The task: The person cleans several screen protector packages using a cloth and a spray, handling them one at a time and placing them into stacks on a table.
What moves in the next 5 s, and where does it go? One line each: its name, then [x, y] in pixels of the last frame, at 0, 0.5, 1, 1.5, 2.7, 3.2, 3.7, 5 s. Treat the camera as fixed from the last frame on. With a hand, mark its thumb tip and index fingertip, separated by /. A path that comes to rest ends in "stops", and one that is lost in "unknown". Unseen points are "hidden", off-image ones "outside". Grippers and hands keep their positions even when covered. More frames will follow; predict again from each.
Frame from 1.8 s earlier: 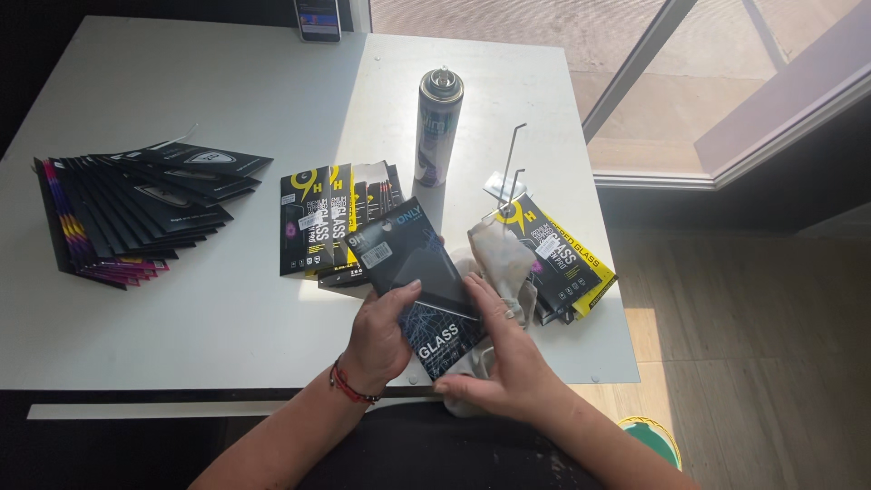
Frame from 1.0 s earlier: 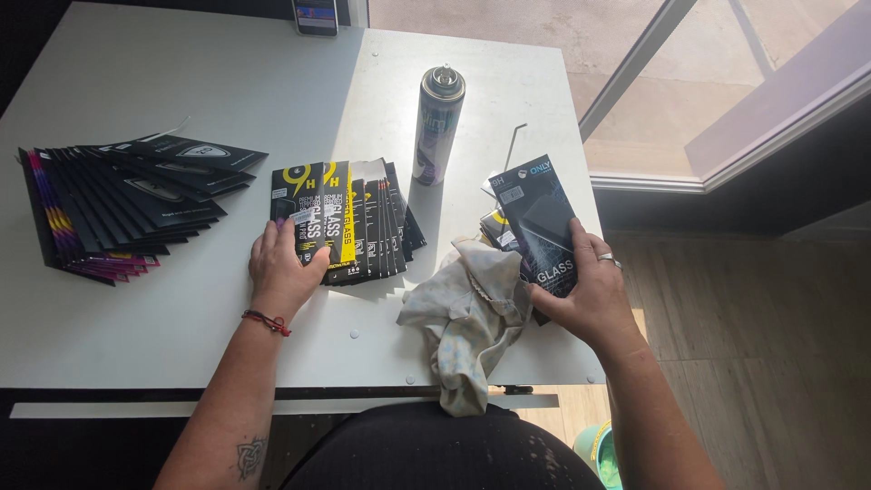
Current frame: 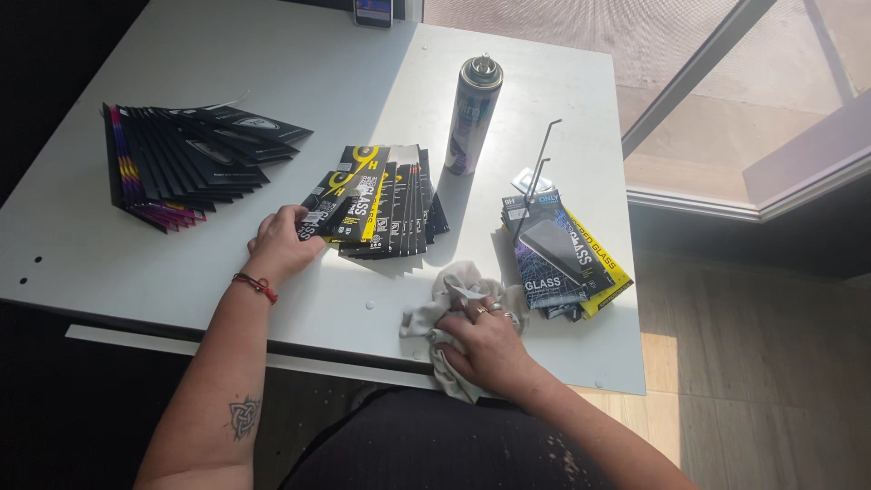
off-white cleaning cloth: [460, 320] [492, 353] [362, 309] [332, 245] [414, 337] [409, 293] stops
black 9H screen protector package: [327, 204] [303, 256] [393, 259] [376, 230] [356, 254] [449, 259] [540, 203] [528, 232]
black 9H screen protector package: [357, 195] [357, 195] [357, 195] [357, 195] [357, 195] [357, 195] [350, 188] [342, 179]
left hand: [318, 241]/[305, 213] [313, 256]/[284, 241] [375, 267]/[424, 274] [367, 244]/[426, 241] [336, 259]/[338, 220] [432, 285]/[461, 261] [371, 229]/[346, 193] [443, 200]/[422, 170]
right hand: [442, 346]/[440, 325] [458, 371]/[456, 353] [384, 323]/[382, 267] [410, 312]/[387, 284] [446, 377]/[428, 331] [446, 329]/[473, 255] [518, 253]/[567, 197] [538, 279]/[551, 239]

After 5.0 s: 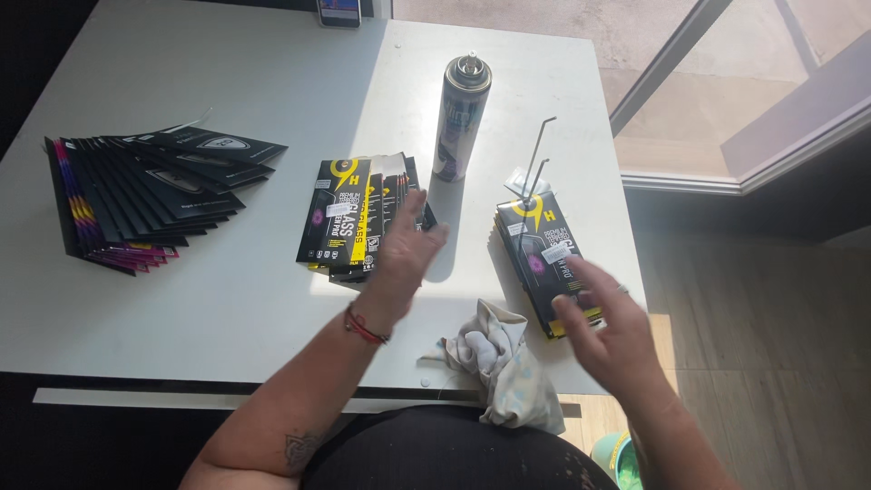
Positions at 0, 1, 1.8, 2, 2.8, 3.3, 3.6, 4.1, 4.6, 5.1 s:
off-white cleaning cloth: [501, 365] [518, 336] [530, 291] [448, 307] [460, 291] [465, 365] [493, 343] [493, 343] [493, 343] [452, 348]
black 9H screen protector package: [335, 212] [355, 251] [421, 351] [413, 363] [411, 348] [404, 283] [484, 299] [563, 218] [549, 230] [539, 272]
yellow tempered glass package: [362, 225] [362, 225] [362, 225] [362, 225] [362, 225] [362, 225] [362, 225] [362, 225] [330, 217] [311, 213]
left hand: [448, 227]/[419, 193] [334, 279]/[372, 216] [422, 290]/[425, 261] [414, 282]/[421, 267] [377, 308]/[464, 287] [366, 343]/[395, 277] [484, 385]/[482, 295] [352, 260]/[307, 223] [348, 266]/[319, 218] [295, 268]/[301, 227]
right hand: [559, 306]/[567, 260] [527, 361]/[555, 308] [570, 270]/[555, 235] [453, 317]/[449, 268] [423, 305]/[431, 276] [447, 378]/[444, 354] [467, 353]/[502, 276] [532, 267]/[574, 211] [523, 270]/[559, 219] [469, 388]/[455, 374]

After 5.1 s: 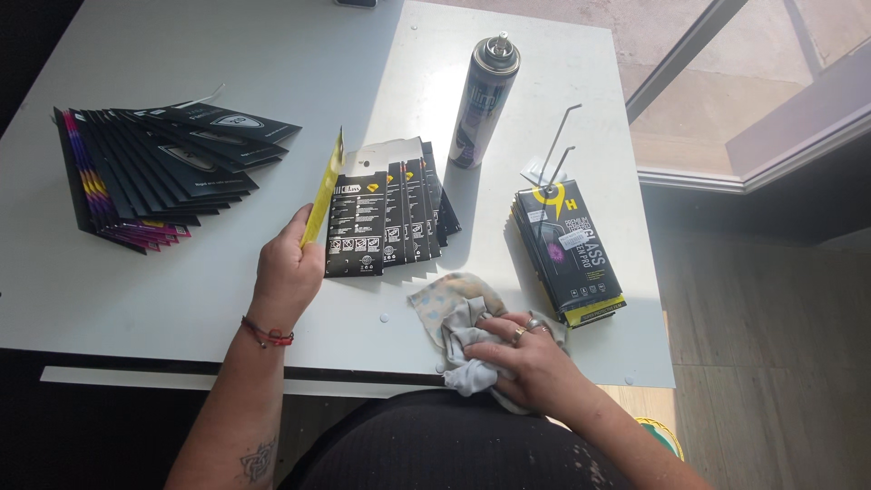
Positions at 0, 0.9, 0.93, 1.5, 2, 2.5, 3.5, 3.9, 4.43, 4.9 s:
off-white cleaning cloth: [465, 329] [503, 345] [521, 332] [430, 303] [480, 328] stops
yellow tempered glass package: [324, 191] [429, 321] [430, 327] [430, 323] [429, 320] [593, 220] [588, 213] [604, 212] [603, 214] [578, 244]
black and orange screen protector package: [355, 215] [355, 215] [355, 215] [355, 215] [355, 215] [355, 215] [355, 215] [333, 205] stops
left hand: [308, 246]/[313, 205] [422, 276]/[444, 252] [422, 277]/[444, 255] [362, 275]/[493, 302] [426, 285]/[433, 276] [411, 248]/[406, 225] [381, 234]/[330, 199] [354, 240]/[332, 196] [352, 243]/[337, 200] [354, 243]/[337, 202]
right hand: [482, 369]/[468, 354] [480, 351]/[478, 335] [506, 325]/[506, 309] [421, 386]/[406, 339] [497, 307]/[497, 261] [605, 228]/[595, 220] [603, 213]/[600, 186] [617, 206]/[610, 158] [611, 211]/[603, 172] [582, 250]/[585, 214]

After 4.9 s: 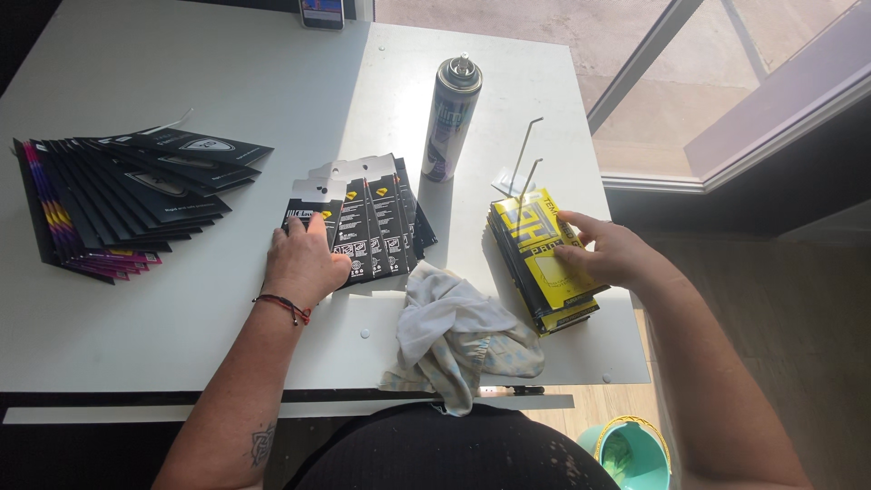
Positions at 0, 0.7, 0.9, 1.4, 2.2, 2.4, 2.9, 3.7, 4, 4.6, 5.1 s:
off-white cleaning cloth: [457, 335] [465, 290] [362, 303] [433, 232] [475, 216] [438, 285] [373, 300] [455, 343] [455, 343] [455, 343] [443, 343]
black and orange screen protector package: [313, 225] [287, 253] [390, 226] [417, 327] [441, 299] [370, 283] [452, 258] [541, 229] [563, 228] [530, 255] [541, 248]
black and orange screen protector package: [357, 220] [357, 220] [357, 220] [357, 220] [357, 220] [357, 220] [357, 220] [357, 220] [357, 220] [357, 220] [337, 220]
left hand: [334, 259]/[315, 219] [292, 279]/[293, 205] [363, 292]/[370, 227] [407, 345]/[423, 303] [434, 298]/[403, 226] [384, 280]/[400, 229] [334, 298]/[402, 221] [506, 224]/[462, 176] [495, 257]/[474, 214] [375, 261]/[318, 220] [344, 239]/[311, 196]
right hand: [556, 254]/[557, 220] [488, 305]/[483, 286] [378, 384]/[361, 328] [453, 256]/[439, 237] [470, 294]/[430, 265] [383, 326]/[371, 299] [379, 376]/[380, 345] [553, 302]/[548, 297] [575, 282]/[568, 281] [564, 321]/[546, 316] [476, 372]/[477, 325]

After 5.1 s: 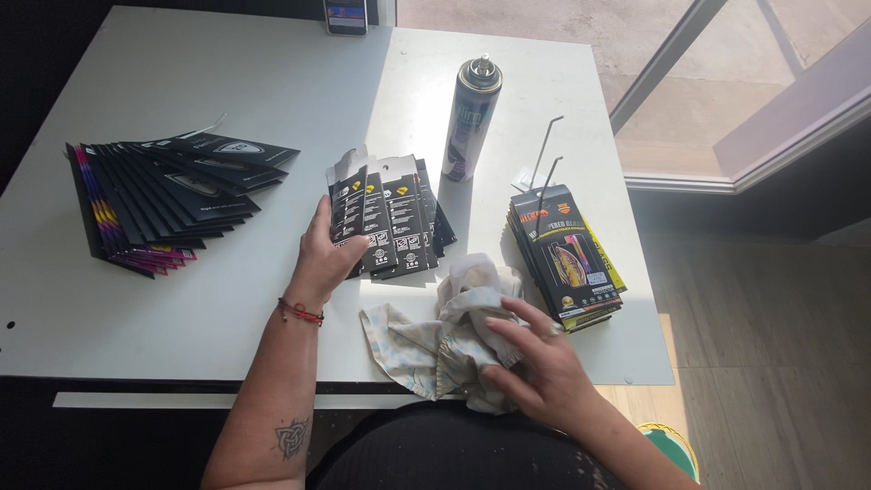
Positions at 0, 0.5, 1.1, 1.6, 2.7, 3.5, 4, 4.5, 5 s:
off-white cleaning cloth: [456, 338] [478, 330] [466, 360] [422, 300] [449, 317] [449, 317] [436, 315] [423, 296] [476, 295]
black and orange screen protector package: [350, 211] [395, 306] [410, 319] [424, 331] [838, 418] [562, 221] [575, 248] stops
black and orange screen protector package: [400, 218] [400, 218] [400, 218] [400, 218] [400, 218] [400, 218] [347, 211] [403, 266] [403, 315]
left hand: [361, 237]/[330, 196] [343, 279]/[411, 269] [416, 335]/[439, 288] [381, 306]/[380, 231] [501, 435]/[541, 412] [353, 264]/[330, 233] [370, 241]/[348, 199] [383, 295]/[390, 248] [387, 313]/[403, 257]
right hand: [489, 369]/[490, 323] [490, 349]/[486, 312] [470, 374]/[452, 324] [479, 307]/[464, 268] [846, 449]/[742, 338] [541, 276]/[572, 194] [455, 361]/[448, 334] [408, 346]/[401, 292] [466, 229]/[451, 231]

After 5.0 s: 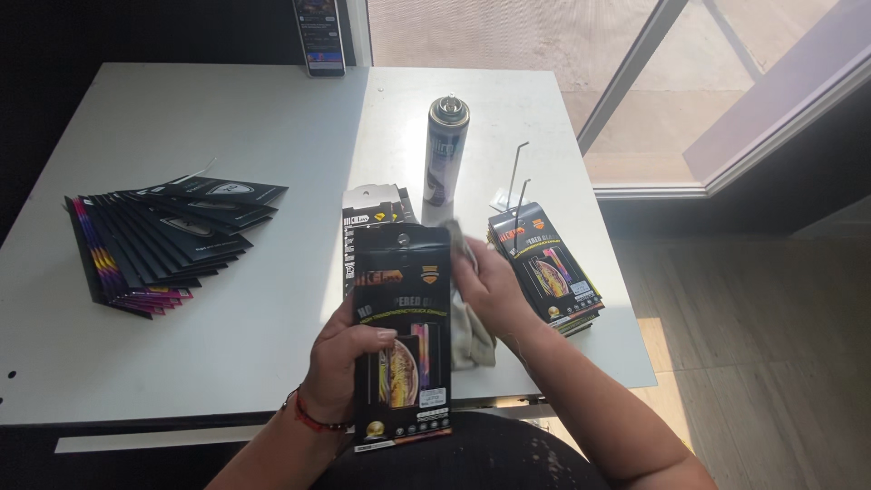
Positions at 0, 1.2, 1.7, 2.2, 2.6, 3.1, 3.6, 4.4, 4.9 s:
off-white cleaning cloth: [468, 313] [441, 349] [451, 369] [446, 255] [452, 362] [458, 366] [458, 366] [423, 382] [394, 353]
black and orange screen protector package: [401, 336] [518, 255] [506, 238] [506, 238] [506, 238] [495, 241] [503, 258] hidden hidden
black and orange screen protector package: [370, 211] [372, 242] [346, 258] [425, 353] [379, 321] [538, 247] [537, 243] [529, 259] [546, 265]
left hand: [386, 336]/[398, 283] [399, 269]/[349, 227] [344, 277]/[350, 233] [441, 372]/[444, 289] [382, 355]/[403, 309] [481, 245]/[464, 219] [506, 247]/[489, 236] [520, 256]/[519, 248] [556, 242]/[507, 254]
right hand: [454, 252]/[442, 255] [542, 283]/[572, 237] [467, 372]/[463, 354] [442, 277]/[431, 263] [457, 364]/[442, 329] [545, 266]/[554, 233] [543, 251]/[573, 220] [466, 405]/[431, 386] [576, 253]/[548, 250]

